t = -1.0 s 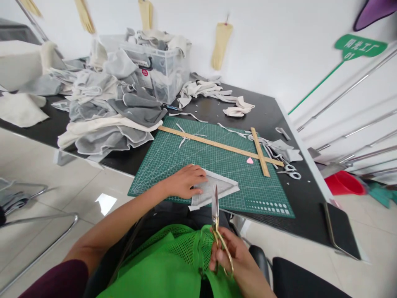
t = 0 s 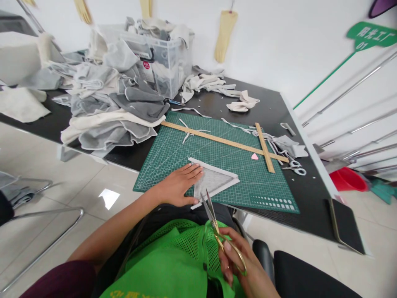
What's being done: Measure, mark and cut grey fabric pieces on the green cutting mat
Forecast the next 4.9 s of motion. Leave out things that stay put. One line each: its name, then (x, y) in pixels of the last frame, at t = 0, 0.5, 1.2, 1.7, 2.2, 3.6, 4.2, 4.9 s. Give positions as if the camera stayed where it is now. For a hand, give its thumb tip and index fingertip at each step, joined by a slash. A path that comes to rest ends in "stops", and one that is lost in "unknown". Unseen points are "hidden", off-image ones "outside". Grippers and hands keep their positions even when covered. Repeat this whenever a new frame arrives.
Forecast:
gold-handled scissors: (216, 229) (208, 220) (203, 207) (201, 205) (201, 205) (200, 208) (203, 210) (203, 213)
left hand: (198, 204)/(205, 174) (192, 200)/(200, 189) (190, 201)/(197, 195) stops
right hand: (224, 239)/(216, 233) (209, 231)/(207, 223) (202, 216)/(201, 212) (202, 213)/(201, 212) (202, 213)/(201, 213) (200, 218)/(200, 218) (205, 217)/(205, 222) (204, 221)/(203, 224)

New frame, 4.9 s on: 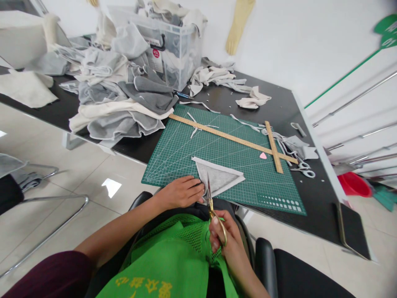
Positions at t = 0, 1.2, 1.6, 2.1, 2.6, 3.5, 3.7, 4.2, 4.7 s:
left hand: (201, 200)/(203, 192) (205, 200)/(205, 179) (203, 192)/(203, 179) (203, 191)/(204, 178) (202, 190)/(204, 179) (202, 190)/(204, 179) (202, 190)/(203, 178) (202, 192)/(206, 182) (201, 192)/(205, 184)
right hand: (214, 218)/(211, 220) (215, 218)/(214, 219) (215, 214)/(215, 216) (212, 210)/(212, 212) (213, 211)/(212, 212) (214, 213)/(212, 216) (215, 212)/(213, 216) (215, 213)/(215, 216) (214, 206)/(215, 211)

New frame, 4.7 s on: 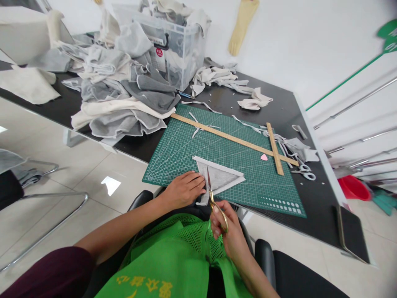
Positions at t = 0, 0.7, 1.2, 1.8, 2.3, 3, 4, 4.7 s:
gold-handled scissors: (213, 202) (212, 203) (211, 203) (211, 198) (210, 199) (210, 200) (210, 194) (213, 198)
right hand: (215, 207)/(216, 211) (213, 211)/(213, 212) (213, 209)/(213, 212) (212, 203)/(213, 208) (211, 207)/(211, 209) (209, 208)/(209, 209) (209, 200)/(212, 202) (213, 204)/(215, 205)

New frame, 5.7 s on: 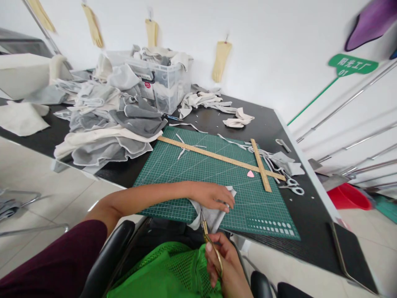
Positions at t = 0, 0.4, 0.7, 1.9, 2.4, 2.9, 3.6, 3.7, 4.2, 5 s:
gold-handled scissors: (207, 234) (206, 228) (207, 228) (229, 227) (232, 231) (217, 234) (214, 222) (213, 220) (211, 211) (210, 209)
triangular grey fabric piece: (212, 213) (209, 197) (209, 195) (219, 204) (221, 195) (222, 193) stops
left hand: (228, 214)/(234, 215) (209, 190)/(215, 190) (207, 179)/(218, 181) (218, 203)/(221, 206) (209, 178)/(215, 177) (204, 191)/(217, 174) (205, 194)/(218, 175) stops
right hand: (209, 242)/(206, 244) (208, 239)/(208, 240) (210, 239)/(210, 240) (235, 234)/(235, 245) (238, 241)/(233, 242) (219, 245)/(218, 248) (213, 232)/(215, 235) (213, 228)/(214, 231) (210, 217)/(212, 221) (210, 215)/(212, 220)

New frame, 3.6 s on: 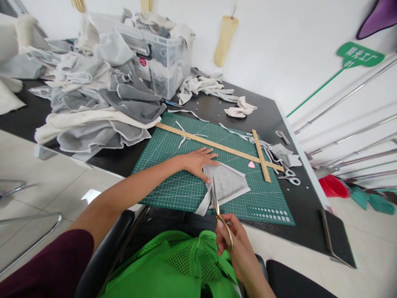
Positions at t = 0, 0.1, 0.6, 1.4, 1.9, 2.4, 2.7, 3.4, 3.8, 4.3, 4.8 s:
gold-handled scissors: (218, 211) (217, 209) (215, 200) (214, 198) (214, 199) (212, 200) (213, 200) (212, 193) (212, 194) (214, 201) (214, 201)
right hand: (219, 221)/(219, 224) (218, 217)/(218, 220) (214, 206)/(215, 210) (215, 205)/(216, 209) (215, 204)/(215, 210) (213, 207)/(212, 209) (213, 209)/(213, 210) (212, 199)/(214, 203) (211, 200)/(213, 203) (214, 207)/(215, 211) (214, 208)/(215, 211)

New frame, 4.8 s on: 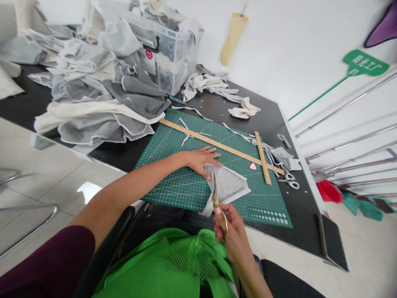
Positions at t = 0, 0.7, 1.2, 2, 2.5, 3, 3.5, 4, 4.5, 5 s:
gold-handled scissors: (216, 201) (217, 200) (219, 204) (217, 198) (217, 198) (216, 199) (217, 195) (216, 193) (216, 196) (216, 196)
right hand: (217, 208)/(217, 211) (218, 206)/(219, 211) (221, 211)/(220, 213) (218, 203)/(219, 208) (219, 204)/(219, 208) (216, 207)/(217, 209) (218, 200)/(219, 206) (219, 198)/(219, 205) (217, 204)/(217, 206) (218, 202)/(218, 206)

